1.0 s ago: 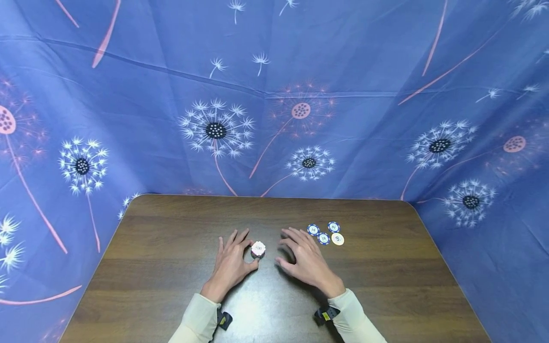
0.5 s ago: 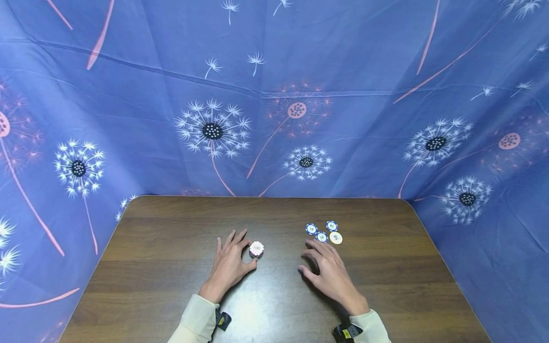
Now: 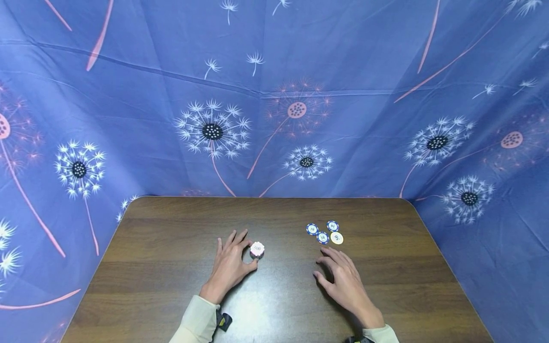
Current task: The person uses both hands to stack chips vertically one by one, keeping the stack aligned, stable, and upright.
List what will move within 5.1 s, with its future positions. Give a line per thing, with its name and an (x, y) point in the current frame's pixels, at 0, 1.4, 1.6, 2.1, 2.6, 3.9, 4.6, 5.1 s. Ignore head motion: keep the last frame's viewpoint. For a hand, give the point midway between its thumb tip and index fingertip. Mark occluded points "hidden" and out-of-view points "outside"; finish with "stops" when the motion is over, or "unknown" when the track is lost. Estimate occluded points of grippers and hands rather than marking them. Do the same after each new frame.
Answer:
yellow and white poker chip: (336, 237) (336, 237) (336, 237) (337, 237) (336, 237) (342, 247) (340, 260) (326, 266)
right hand: (323, 270) (349, 248) (348, 243) (345, 240) (344, 240) (350, 249) (348, 263) (333, 270)

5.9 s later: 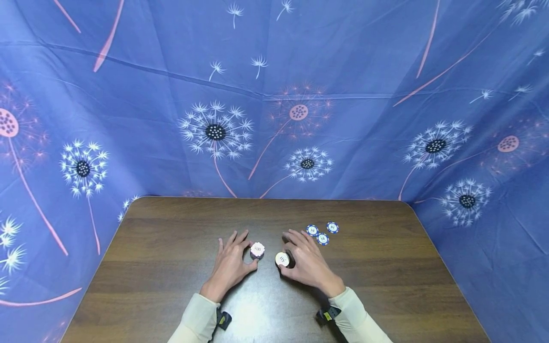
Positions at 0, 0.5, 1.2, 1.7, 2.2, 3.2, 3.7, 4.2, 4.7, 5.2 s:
yellow and white poker chip: (282, 259) (265, 250) (257, 247) stops
right hand: (288, 262) (270, 253) (262, 249) (288, 257) (313, 268) (342, 248) (343, 231) stops

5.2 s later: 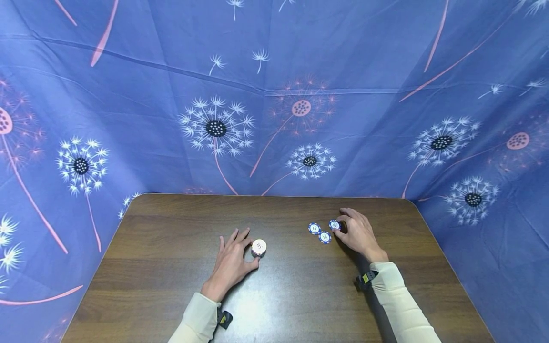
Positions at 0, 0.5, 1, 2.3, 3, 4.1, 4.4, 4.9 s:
blue and white poker chip: (335, 225) (336, 226) (338, 231) (344, 254) (306, 264) (262, 246) stops
right hand: (343, 227) (344, 229) (347, 234) (353, 259) (313, 268) (268, 250) (266, 248) (273, 245)

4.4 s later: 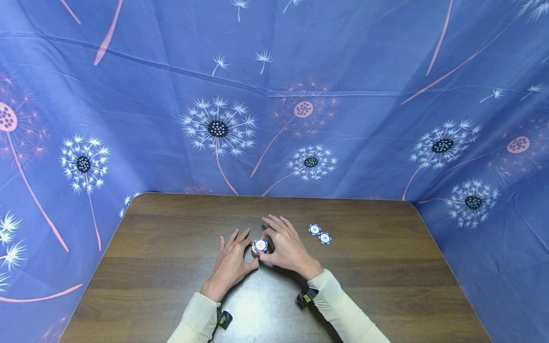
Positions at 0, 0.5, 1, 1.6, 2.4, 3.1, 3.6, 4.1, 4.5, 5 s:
blue and white poker chip: (325, 237) (325, 237) (325, 237) (325, 237) (325, 237) (326, 238) (326, 239) (330, 245) (331, 251) (329, 260)
right hand: (266, 249) (273, 245) (303, 261) (333, 256) (334, 239) (332, 241) (333, 242) (338, 248) (339, 256) (336, 264)

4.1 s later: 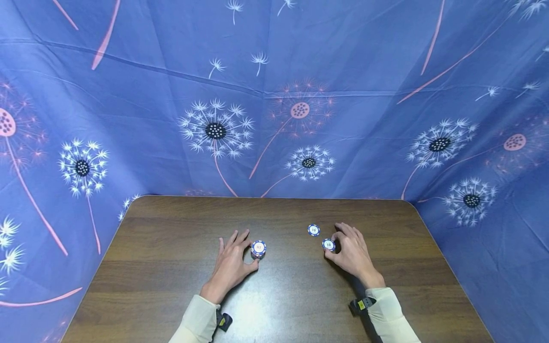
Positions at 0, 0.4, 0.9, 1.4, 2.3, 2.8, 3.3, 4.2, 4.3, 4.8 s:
blue and white poker chip: (329, 245) (331, 251) (328, 261) (322, 266) (277, 261) (265, 248) (259, 246) stops
right hand: (337, 249) (339, 256) (336, 264) (329, 270) (283, 265) (271, 253) (265, 250) (295, 256) (300, 257) (320, 266)

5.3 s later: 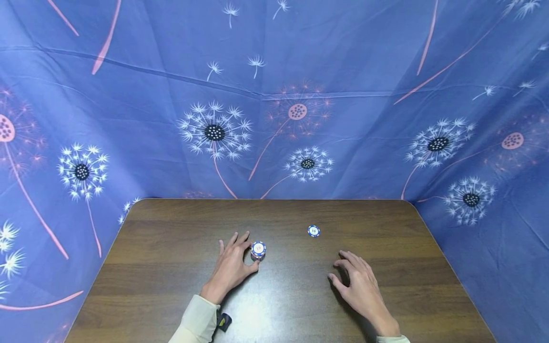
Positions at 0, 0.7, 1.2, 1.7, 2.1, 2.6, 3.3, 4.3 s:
blue and white poker chip: (314, 231) (314, 231) (314, 231) (313, 231) (314, 233) (317, 239) (312, 251) (265, 248)
right hand: (339, 274) (331, 240) (322, 234) (322, 234) (322, 237) (326, 245) (320, 256) (273, 253)

